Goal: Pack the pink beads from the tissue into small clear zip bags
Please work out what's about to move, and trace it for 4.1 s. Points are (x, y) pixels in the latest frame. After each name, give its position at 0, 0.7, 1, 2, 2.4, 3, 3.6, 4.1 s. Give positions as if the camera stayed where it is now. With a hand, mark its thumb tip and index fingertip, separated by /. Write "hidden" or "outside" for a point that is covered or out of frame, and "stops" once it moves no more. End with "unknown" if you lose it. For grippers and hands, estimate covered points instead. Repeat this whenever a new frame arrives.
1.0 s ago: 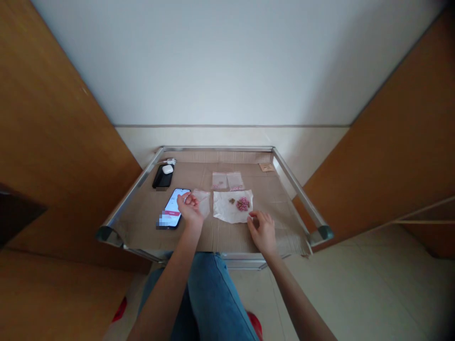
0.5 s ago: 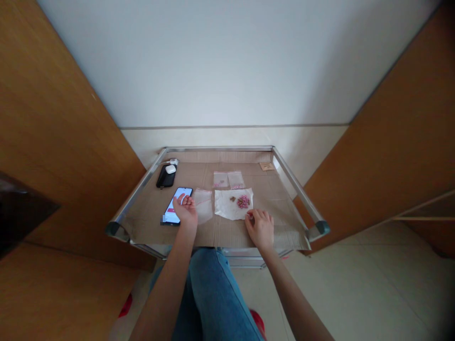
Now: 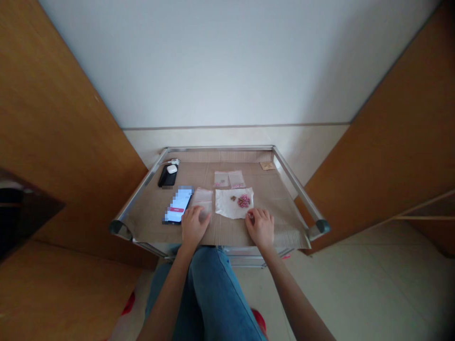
small clear zip bag: (202, 210) (201, 211) (202, 211) (202, 210) (206, 213) (226, 193) (231, 178) (225, 177)
left hand: (209, 215)/(206, 210) (206, 212)/(205, 212) (206, 212)/(204, 211) (202, 212)/(202, 209) (206, 211)/(208, 212) (211, 183)/(223, 186) (233, 177)/(224, 167) (220, 178)/(222, 177)
right hand: (250, 215)/(248, 215) (248, 216)/(248, 216) (247, 216)/(249, 216) (245, 215)/(246, 214) (246, 216)/(243, 215) (238, 191)/(239, 195) (243, 174)/(241, 179) (243, 188)/(243, 187)

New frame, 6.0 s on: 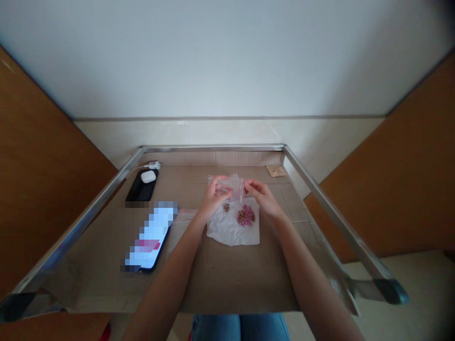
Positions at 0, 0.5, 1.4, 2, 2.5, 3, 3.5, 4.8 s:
small clear zip bag: (232, 189) (229, 189) (233, 199) stops
left hand: (233, 192)/(227, 179) (237, 194)/(223, 170) (244, 212)/(238, 190) (244, 211)/(239, 190) (248, 213)/(242, 191) (245, 207)/(237, 191) (246, 211)/(237, 193) (246, 209)/(237, 196)
right hand: (245, 185)/(241, 188) (241, 188)/(241, 194) (249, 202)/(248, 202) (245, 197)/(244, 198) (238, 202)/(232, 200) (248, 193)/(243, 191) (247, 207)/(246, 208) (245, 205)/(244, 205)

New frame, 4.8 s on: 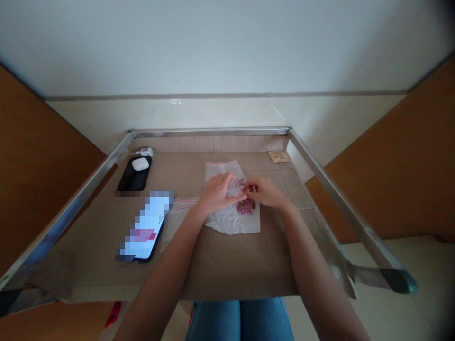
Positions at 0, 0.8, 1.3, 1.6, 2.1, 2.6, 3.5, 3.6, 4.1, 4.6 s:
small clear zip bag: (233, 189) (233, 188) (233, 189) (233, 189) (233, 190) (234, 189) (233, 189) (233, 189) (227, 179) (227, 178)
left hand: (246, 198)/(236, 184) (246, 197)/(237, 182) (245, 197)/(237, 184) (246, 198)/(237, 184) (246, 198)/(237, 183) (246, 198)/(238, 183) (246, 198)/(237, 184) (246, 198)/(237, 183) (238, 181)/(229, 173) (237, 180)/(228, 170)
right hand: (245, 193)/(244, 193) (248, 185)/(245, 183) (246, 197)/(247, 200) (247, 188)/(246, 190) (239, 187)/(236, 188) (253, 195)/(250, 195) (240, 185)/(236, 184) (243, 183)/(239, 182) (241, 199)/(240, 198) (232, 194)/(229, 196)

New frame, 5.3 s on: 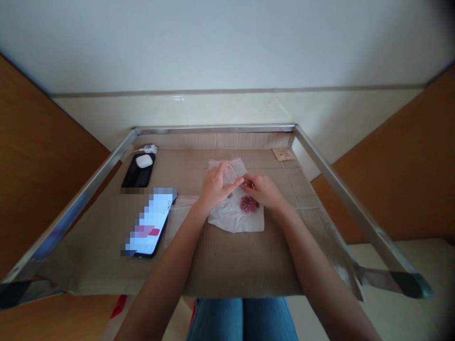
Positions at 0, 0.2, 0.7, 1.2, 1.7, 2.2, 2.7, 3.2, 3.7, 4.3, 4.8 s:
small clear zip bag: (230, 176) (232, 178) (233, 181) (234, 181) (235, 183) (235, 182) (236, 185) (235, 184) (235, 187) (234, 187) (221, 174)
left hand: (241, 179)/(232, 169) (243, 183)/(234, 171) (245, 190)/(235, 172) (245, 193)/(237, 169) (231, 167)/(229, 172) (231, 167)/(229, 172) (235, 170)/(232, 174) (240, 174)/(237, 178) (241, 177)/(235, 183) (239, 175)/(235, 181) (218, 161)/(218, 165)
right hand: (242, 185)/(241, 185) (247, 176)/(245, 176) (239, 180)/(238, 179) (238, 186)/(239, 189) (248, 173)/(248, 166) (246, 175)/(249, 165) (245, 176)/(242, 168) (243, 176)/(244, 166) (241, 179)/(241, 170) (241, 178)/(242, 167) (232, 187)/(234, 187)

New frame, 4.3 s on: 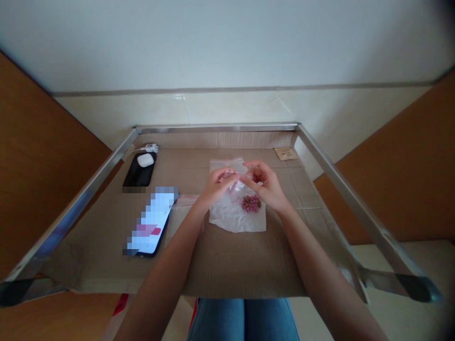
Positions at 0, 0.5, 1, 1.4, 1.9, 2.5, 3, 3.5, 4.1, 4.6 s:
small clear zip bag: (236, 187) (223, 173) (237, 169) (238, 171) (240, 170) stops
small clear zip bag: hidden hidden hidden hidden hidden (195, 215) (195, 215) (198, 196) (207, 199) (242, 173)
stack of empty clear zip bags: (181, 216) (181, 216) (181, 216) (181, 216) (181, 216) (181, 216) (189, 215) (194, 198) stops
left hand: (241, 175)/(236, 180) (220, 160)/(219, 164) (233, 176)/(229, 165) (234, 179)/(232, 173) (235, 181)/(235, 173) (188, 145)/(191, 144) (198, 232)/(200, 214) (202, 205)/(203, 194) (193, 196)/(194, 188) (231, 163)/(231, 160)
right hand: (243, 178)/(244, 167) (234, 187)/(236, 186) (251, 177)/(247, 175) (250, 178)/(248, 174) (247, 179)/(248, 177) (250, 174)/(250, 172) (250, 175)/(250, 174) (250, 175)/(249, 173) (249, 175)/(248, 173) (253, 169)/(246, 175)

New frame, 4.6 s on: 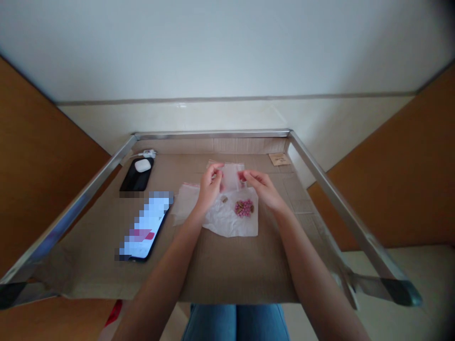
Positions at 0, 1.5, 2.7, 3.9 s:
small clear zip bag: (230, 178) (226, 188) stops
left hand: (224, 168)/(225, 165) (241, 204)/(236, 177) (240, 199)/(235, 183) (240, 200)/(235, 185)
right hand: (244, 174)/(238, 179) (236, 187)/(237, 185) (250, 199)/(248, 199) (242, 198)/(241, 201)

